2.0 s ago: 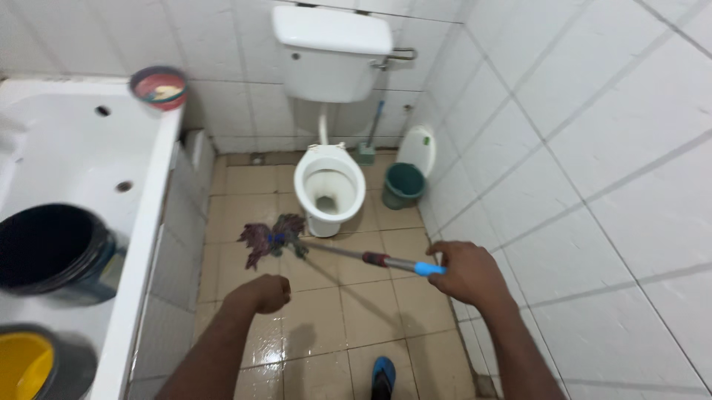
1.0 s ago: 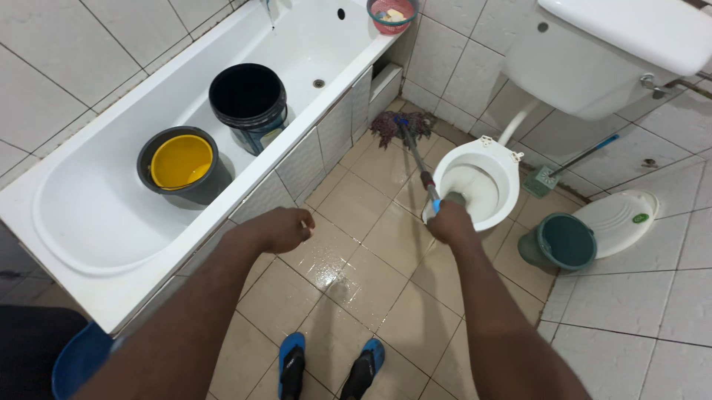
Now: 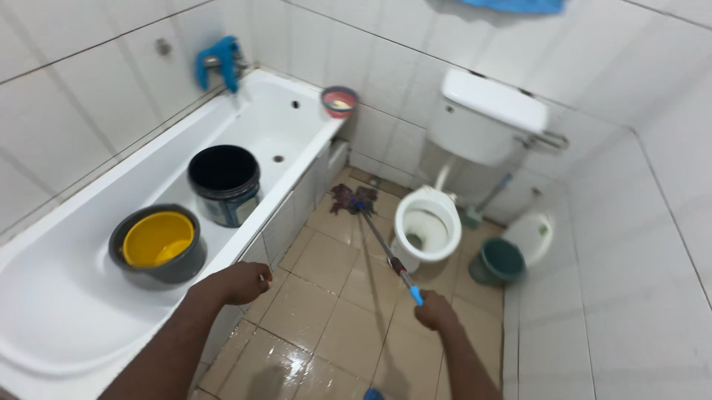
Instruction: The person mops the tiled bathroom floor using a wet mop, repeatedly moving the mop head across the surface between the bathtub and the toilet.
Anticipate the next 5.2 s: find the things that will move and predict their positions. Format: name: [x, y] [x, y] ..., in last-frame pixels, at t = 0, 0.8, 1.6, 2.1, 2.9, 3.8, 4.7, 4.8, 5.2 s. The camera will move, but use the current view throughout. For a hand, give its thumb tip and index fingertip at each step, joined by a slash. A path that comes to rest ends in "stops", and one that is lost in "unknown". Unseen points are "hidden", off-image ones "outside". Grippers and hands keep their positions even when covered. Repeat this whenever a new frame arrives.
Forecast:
string mop with blue grip: [379, 237] [350, 308] outside outside [396, 395] [370, 325] [347, 335] [338, 320] [327, 302]
left hand: [267, 286]/[267, 281] [261, 342]/[264, 336] outside outside outside outside [252, 399]/[254, 392] [243, 395]/[245, 387] [243, 367]/[245, 361]
right hand: [422, 308]/[418, 298] [385, 363]/[390, 352] outside outside outside outside outside outside [393, 389]/[391, 362]

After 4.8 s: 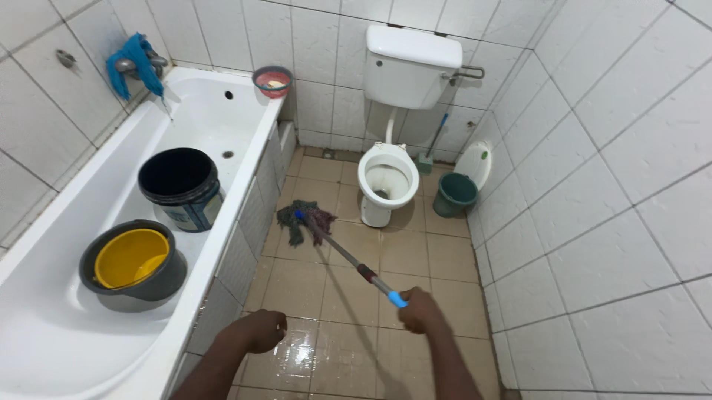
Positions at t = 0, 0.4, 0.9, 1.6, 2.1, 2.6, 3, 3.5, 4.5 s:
string mop with blue grip: [340, 250] [327, 231] [319, 170] [328, 130] [313, 150] [274, 177] [308, 198] [351, 241] [299, 180]
left hand: [282, 331]/[281, 327] [273, 313]/[272, 310] [268, 269]/[268, 269] [254, 232]/[256, 233] [238, 209]/[240, 210] [235, 244]/[239, 244] [196, 266]/[199, 266] [333, 314]/[335, 310] [215, 258]/[218, 258]
right hand: [406, 315]/[403, 299] [403, 272]/[395, 257] [365, 203]/[358, 193] [362, 171]/[358, 162] [360, 193]/[356, 183] [301, 202]/[301, 193] [331, 273]/[335, 253] [441, 272]/[443, 277] [337, 228]/[344, 223]

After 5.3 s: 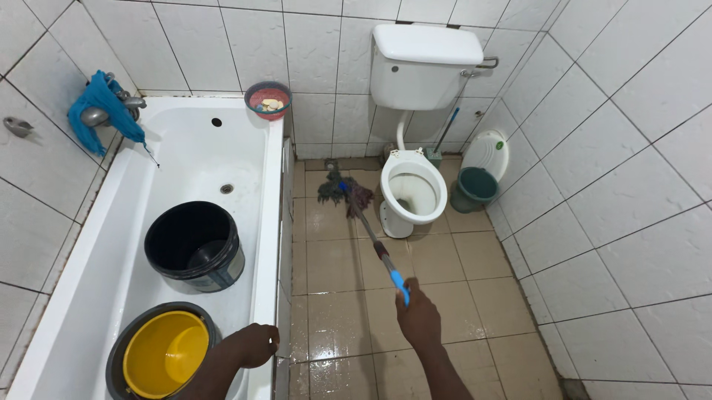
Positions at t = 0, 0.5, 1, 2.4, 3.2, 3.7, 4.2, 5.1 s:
string mop with blue grip: [366, 224] [387, 259] [480, 346] [421, 263] [420, 205] [391, 186] [422, 230] outside
left hand: [274, 346]/[273, 345] [329, 330]/[328, 325] outside/[443, 398] [373, 325]/[369, 318] [367, 314]/[362, 311] outside/[369, 395] outside outside
right hand: [397, 293]/[405, 289] [446, 345]/[451, 335] outside [485, 321]/[477, 312] [477, 222]/[477, 217] [437, 225]/[434, 216] [491, 264]/[479, 256] outside/[709, 374]

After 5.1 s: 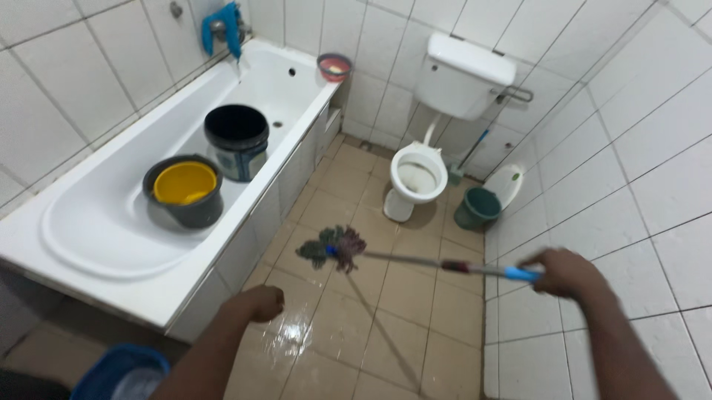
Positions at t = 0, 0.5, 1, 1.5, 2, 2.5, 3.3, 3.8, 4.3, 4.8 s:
string mop with blue grip: [405, 259] [373, 287] [476, 381] [431, 370] [388, 378] outside [338, 367] [295, 384] [344, 231] [363, 209]
left hand: [280, 305]/[279, 301] [298, 358]/[295, 351] outside outside outside outside outside outside [221, 348]/[222, 344] [254, 289]/[255, 286]
right hand: [538, 291]/[516, 272] [426, 374]/[418, 348] outside/[605, 391] outside/[506, 377] outside outside outside outside [367, 280]/[372, 271] [402, 265]/[398, 254]

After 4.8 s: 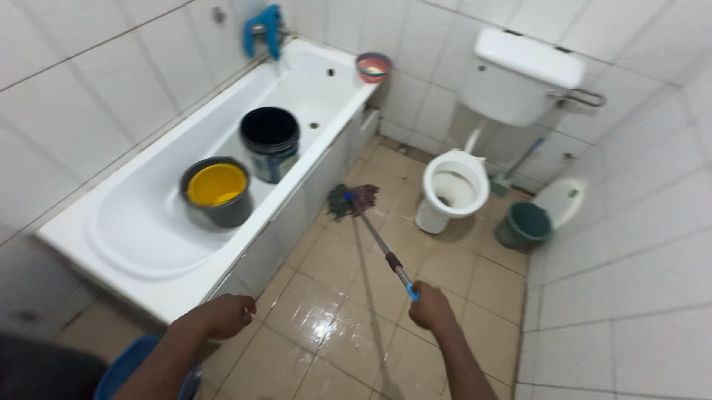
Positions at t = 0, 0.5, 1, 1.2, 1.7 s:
string mop with blue grip: [376, 236] [350, 201] [357, 190] [349, 168] [367, 128]
left hand: [250, 319]/[253, 314] [272, 268]/[276, 267] [254, 209]/[257, 210] [288, 202]/[292, 201] [308, 155]/[311, 158]
right hand: [415, 305]/[412, 290] [360, 235]/[362, 224] [375, 265]/[379, 246] [379, 219]/[382, 213] [381, 159]/[384, 158]

